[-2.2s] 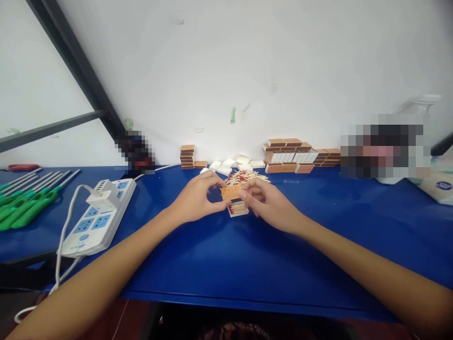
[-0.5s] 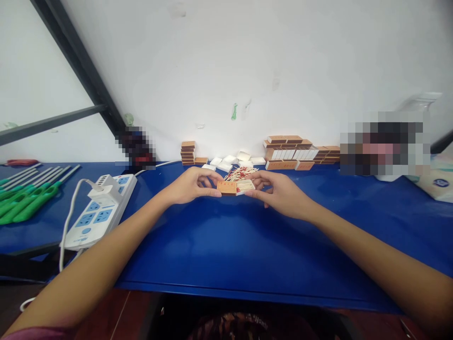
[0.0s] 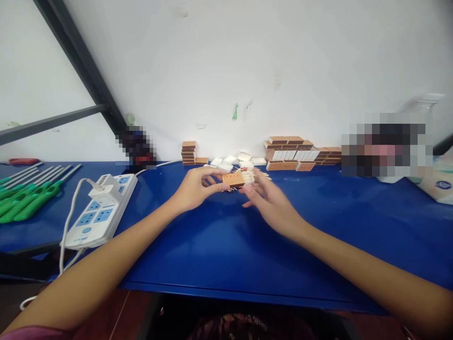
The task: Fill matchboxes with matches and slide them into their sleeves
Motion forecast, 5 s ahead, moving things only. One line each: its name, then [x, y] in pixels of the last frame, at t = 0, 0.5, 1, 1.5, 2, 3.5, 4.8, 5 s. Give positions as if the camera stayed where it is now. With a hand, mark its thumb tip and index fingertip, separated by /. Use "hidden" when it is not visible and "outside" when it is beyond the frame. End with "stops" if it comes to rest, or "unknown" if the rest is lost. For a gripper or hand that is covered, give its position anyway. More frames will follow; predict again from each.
orange matchbox sleeve: [233, 179] [213, 166] [209, 163] [205, 159] [201, 156] stops
white matchbox tray: [210, 168] [210, 168] [210, 168] [210, 168] [210, 168] [210, 168] [236, 203] [239, 203]
left hand: [229, 187]/[229, 176] [211, 172]/[209, 161] [204, 155]/[205, 156] [206, 159]/[212, 159] [215, 179]/[214, 176] [220, 186]/[221, 182] [234, 214]/[232, 201] [236, 211]/[235, 202]
right hand: [241, 186]/[243, 165] [240, 196]/[237, 182] [242, 206]/[234, 192] [282, 162]/[279, 164] [377, 157]/[392, 153] [277, 168]/[283, 172] [261, 185]/[263, 187] [265, 185]/[268, 188]

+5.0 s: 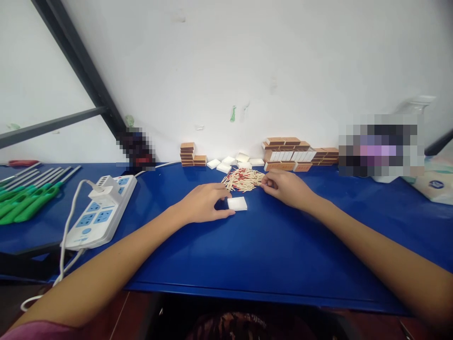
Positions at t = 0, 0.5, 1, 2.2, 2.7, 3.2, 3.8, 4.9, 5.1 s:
red-tipped match: hidden [267, 182] [245, 201] hidden hidden hidden hidden hidden hidden
red-tipped match: hidden hidden hidden [258, 192] [246, 200] hidden hidden hidden hidden
left hand: [234, 212]/[233, 202] [235, 211]/[235, 201] [242, 212]/[240, 196] [238, 201]/[237, 201] [233, 186]/[232, 188] [236, 199]/[233, 203] [245, 193]/[240, 194] [241, 210]/[237, 201] [241, 211]/[239, 200]
right hand: [263, 186]/[265, 189] [268, 183]/[273, 186] [250, 204]/[253, 205] [263, 195]/[266, 196] [252, 200]/[254, 202] [247, 202]/[246, 203] [238, 203]/[238, 203] [243, 201]/[244, 204] [243, 203]/[243, 205]

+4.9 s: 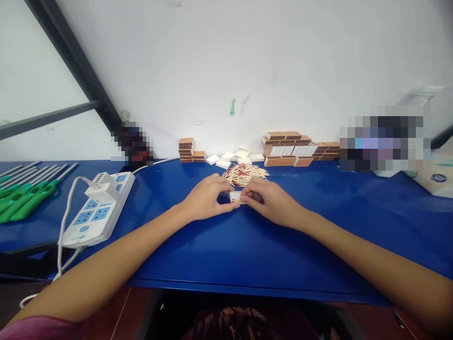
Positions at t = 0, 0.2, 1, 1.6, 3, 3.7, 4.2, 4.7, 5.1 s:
left hand: [241, 206]/[237, 196] [241, 207]/[239, 196] [242, 208]/[240, 195] [241, 209]/[238, 198] [242, 210]/[240, 199] [241, 206]/[238, 196] [240, 206]/[239, 196] [238, 199]/[239, 189] [235, 196]/[236, 185]
right hand: [243, 197]/[244, 200] [243, 199]/[243, 201] [246, 198]/[247, 203] [267, 186]/[273, 186] [251, 188]/[256, 190] [252, 183]/[253, 187] [245, 185]/[249, 188] [256, 187]/[260, 190] [253, 190]/[257, 191]

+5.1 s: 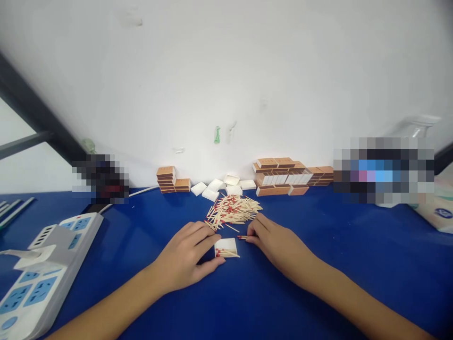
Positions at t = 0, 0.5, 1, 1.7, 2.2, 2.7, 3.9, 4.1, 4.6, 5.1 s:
white matchbox tray: [226, 248] [231, 250] [236, 247] [234, 255] [235, 254] [234, 259] stops
red-tipped match: [243, 237] [246, 234] [240, 248] hidden hidden hidden hidden hidden hidden hidden
red-tipped match: hidden hidden hidden hidden hidden hidden [256, 223] [254, 225] [256, 227] [251, 242]
left hand: [224, 257]/[225, 239] [227, 262]/[228, 244] [237, 260]/[232, 246] [234, 265]/[233, 248] [234, 265]/[233, 247] [234, 270]/[235, 252] [234, 271]/[232, 251] [234, 272]/[232, 252] [234, 272]/[233, 254] [234, 270]/[230, 250]
right hand: [247, 236]/[251, 237] [248, 231]/[254, 236] [247, 247]/[249, 249] [236, 253]/[239, 254] [242, 255]/[245, 260] [237, 258]/[241, 265] [262, 222]/[265, 225] [258, 225]/[264, 226] [260, 229]/[267, 232] [260, 238]/[265, 243]

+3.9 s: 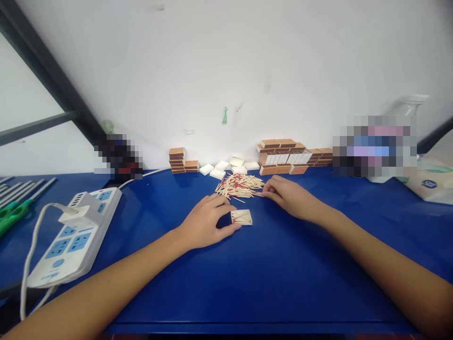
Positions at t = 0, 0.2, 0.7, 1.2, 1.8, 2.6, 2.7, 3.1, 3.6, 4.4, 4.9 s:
red-tipped match: [259, 194] [258, 195] [259, 197] [255, 205] [240, 220] hidden hidden hidden hidden hidden hidden
right hand: [264, 192]/[267, 195] [261, 194]/[266, 196] [262, 196]/[268, 201] [264, 199]/[267, 206] [245, 216]/[247, 219] [253, 210]/[254, 212] [253, 212]/[256, 214] [256, 210]/[261, 215] [249, 216]/[251, 219] [241, 225]/[243, 228] [246, 223]/[249, 225]

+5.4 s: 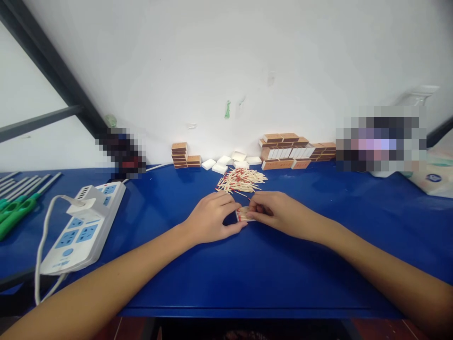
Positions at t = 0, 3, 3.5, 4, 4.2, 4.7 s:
right hand: [247, 213]/[256, 218] [260, 186]/[261, 190] [261, 187]/[261, 190] [261, 188]/[262, 190] [257, 187]/[256, 186] [251, 187]/[254, 189]

